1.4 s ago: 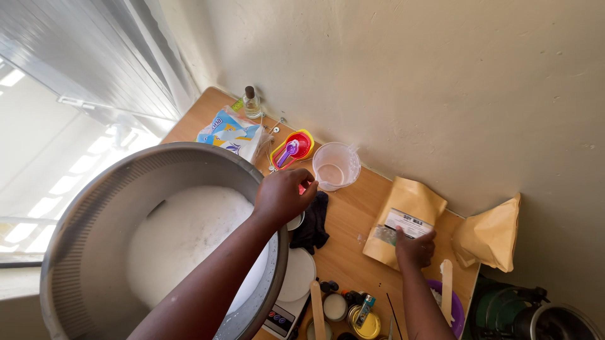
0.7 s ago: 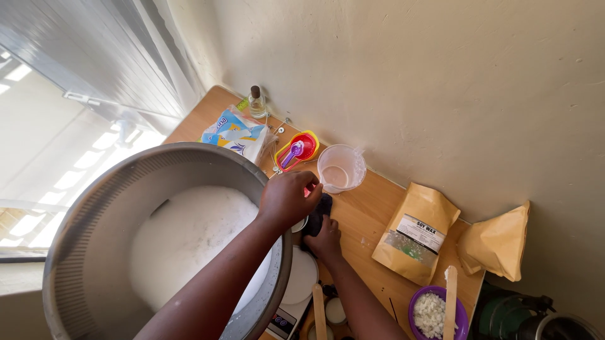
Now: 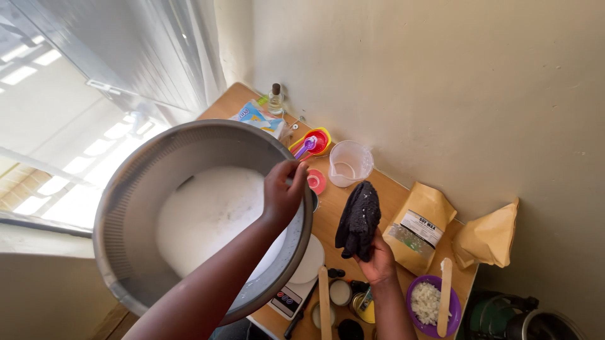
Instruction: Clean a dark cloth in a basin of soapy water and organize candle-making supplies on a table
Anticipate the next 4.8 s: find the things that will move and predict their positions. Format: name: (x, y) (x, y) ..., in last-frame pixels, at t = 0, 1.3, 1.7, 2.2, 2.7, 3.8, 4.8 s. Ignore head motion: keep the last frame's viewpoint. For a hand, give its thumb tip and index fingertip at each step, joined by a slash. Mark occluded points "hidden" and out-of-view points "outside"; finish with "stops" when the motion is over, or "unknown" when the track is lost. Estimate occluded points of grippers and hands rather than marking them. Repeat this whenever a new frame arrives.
dark cloth: (359, 220) (146, 238) (188, 237) (128, 248) (95, 207) (199, 243) (188, 232)
large grey basin: (203, 222) (222, 254) stops
left hand: (304, 165)/(306, 173) (235, 225)/(241, 213) (232, 230)/(235, 225) (223, 206)/(221, 214) (178, 163)/(187, 160) (223, 242)/(223, 235) (231, 199)/(237, 203)
right hand: (369, 231)/(368, 220) (251, 218)/(250, 207) (238, 254)/(238, 254) (233, 219)/(233, 209) (246, 204)/(249, 202) (241, 234)/(251, 235) (245, 250)/(253, 245)

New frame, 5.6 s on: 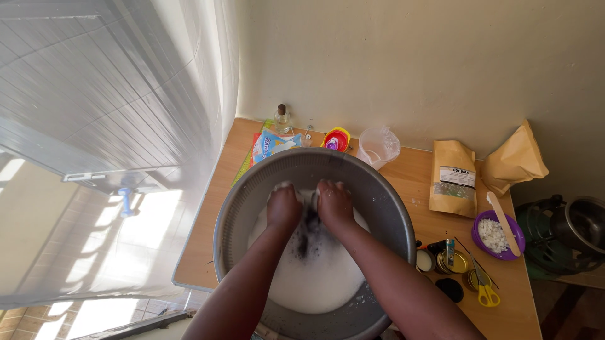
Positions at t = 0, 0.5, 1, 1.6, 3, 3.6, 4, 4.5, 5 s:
dark cloth: (308, 225) (308, 224) (308, 226) (309, 188) (302, 212) (289, 212) (307, 205) (304, 211) (303, 219)
left hand: (295, 201)/(288, 192) (301, 237)/(305, 237) (302, 231)/(301, 225) (284, 172)/(270, 164) (290, 198)/(310, 207) (300, 187)/(306, 195) (309, 179)/(305, 185) (308, 191)/(302, 197) (290, 208)/(296, 221)
right hand: (320, 195)/(321, 192) (319, 237)/(317, 224) (316, 245)/(316, 243) (344, 172)/(339, 163) (311, 208)/(302, 194) (282, 208)/(289, 206) (317, 177)/(319, 181) (313, 198)/(301, 189) (311, 210)/(299, 205)

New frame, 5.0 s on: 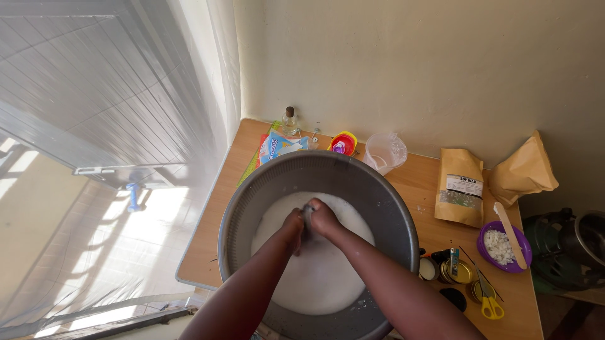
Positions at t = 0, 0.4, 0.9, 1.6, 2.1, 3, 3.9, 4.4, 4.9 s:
dark cloth: (307, 222) (303, 225) (307, 208) (303, 242) (318, 209) (311, 207) (318, 226) (308, 224) (313, 231)
left hand: (294, 211)/(300, 224) (299, 202)/(307, 203) (295, 199)/(305, 194) (315, 199)/(313, 204) (311, 178)/(313, 185) (295, 206)/(299, 226) (312, 210)/(317, 208) (306, 201)/(297, 205) (302, 203)/(290, 208)
right hand: (316, 213)/(304, 208) (295, 202)/(301, 208) (314, 193)/(310, 198) (310, 237)/(310, 239) (333, 192)/(328, 183) (323, 207)/(329, 190) (315, 180)/(325, 191) (308, 224)/(309, 207) (323, 260)/(325, 257)

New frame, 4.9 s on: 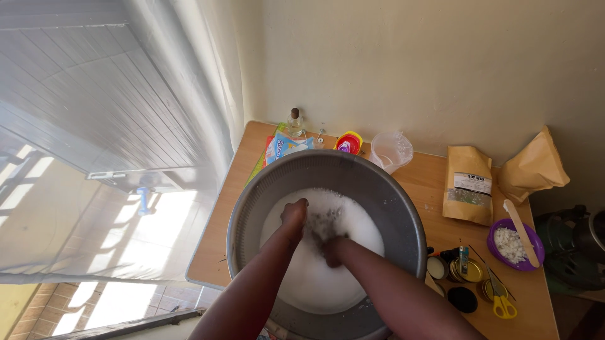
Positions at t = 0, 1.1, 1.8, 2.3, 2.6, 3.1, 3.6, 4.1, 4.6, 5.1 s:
dark cloth: (320, 229) (324, 225) (326, 221) (325, 220) (327, 230) (323, 221) (308, 221) (316, 225) (306, 219) (327, 200)
left hand: (309, 202)/(298, 207) (309, 198)/(297, 204) (307, 201)/(303, 205) (308, 197)/(298, 201) (308, 197)/(298, 201) (307, 199)/(296, 203) (300, 194)/(290, 204) (307, 187)/(304, 198) (298, 178)/(295, 191) (330, 191)/(322, 188)
right hand: (331, 259)/(333, 256) (334, 251)/(339, 253) (333, 251)/(338, 259) (336, 250)/(338, 255) (334, 254)/(335, 255) (323, 230)/(329, 227) (313, 211)/(311, 209) (308, 202)/(313, 198) (306, 198)/(301, 197) (349, 165)/(344, 169)

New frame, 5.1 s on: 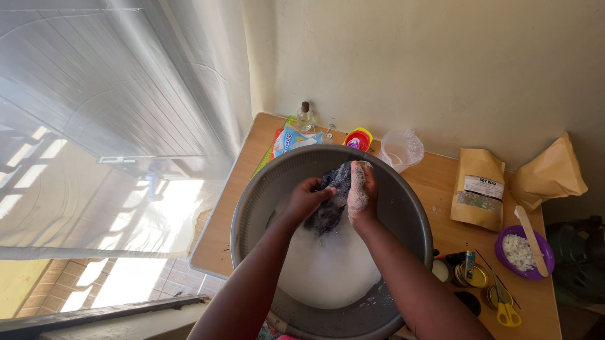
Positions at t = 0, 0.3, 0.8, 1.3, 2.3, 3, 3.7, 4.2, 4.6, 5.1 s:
dark cloth: (331, 196) (329, 190) (315, 214) (336, 195) (331, 199) (334, 203) (315, 189) (314, 223) (318, 215) (316, 192)
left hand: (335, 188)/(326, 185) (312, 171)/(312, 174) (309, 189)/(299, 192) (347, 203)/(328, 206) (319, 219)/(324, 215) (332, 187)/(326, 182) (304, 165)/(296, 165) (302, 235)/(302, 231) (288, 232)/(298, 242) (307, 181)/(309, 177)
right hand: (355, 163)/(350, 167) (356, 164)/(348, 174) (329, 220)/(333, 216) (344, 185)/(346, 186) (340, 185)/(344, 184) (334, 185)/(330, 176) (348, 176)/(353, 171) (326, 233)/(326, 228) (326, 243)/(330, 244) (317, 190)/(317, 183)

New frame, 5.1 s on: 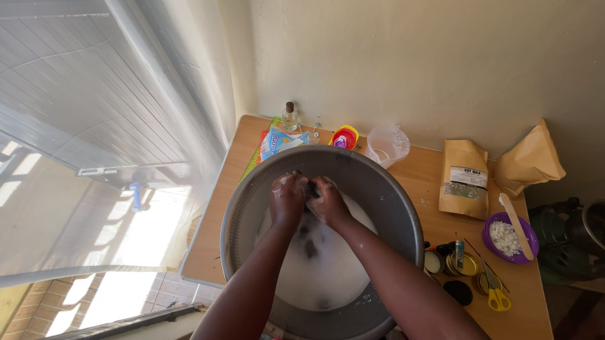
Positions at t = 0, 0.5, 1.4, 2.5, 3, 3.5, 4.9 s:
dark cloth: (309, 196) (307, 222) (308, 201) (325, 186) (311, 194) (315, 195) (319, 199)
left hand: (300, 186)/(302, 181) (305, 235)/(301, 229) (306, 184)/(307, 183) (327, 186)/(326, 171) (326, 200)/(327, 200) (312, 199)/(333, 207) (331, 204)/(332, 209)
right hand: (310, 194)/(310, 187) (330, 235)/(329, 233) (306, 196)/(312, 172) (334, 187)/(328, 167) (326, 167)/(322, 168) (326, 158)/(310, 162) (328, 158)/(316, 171)

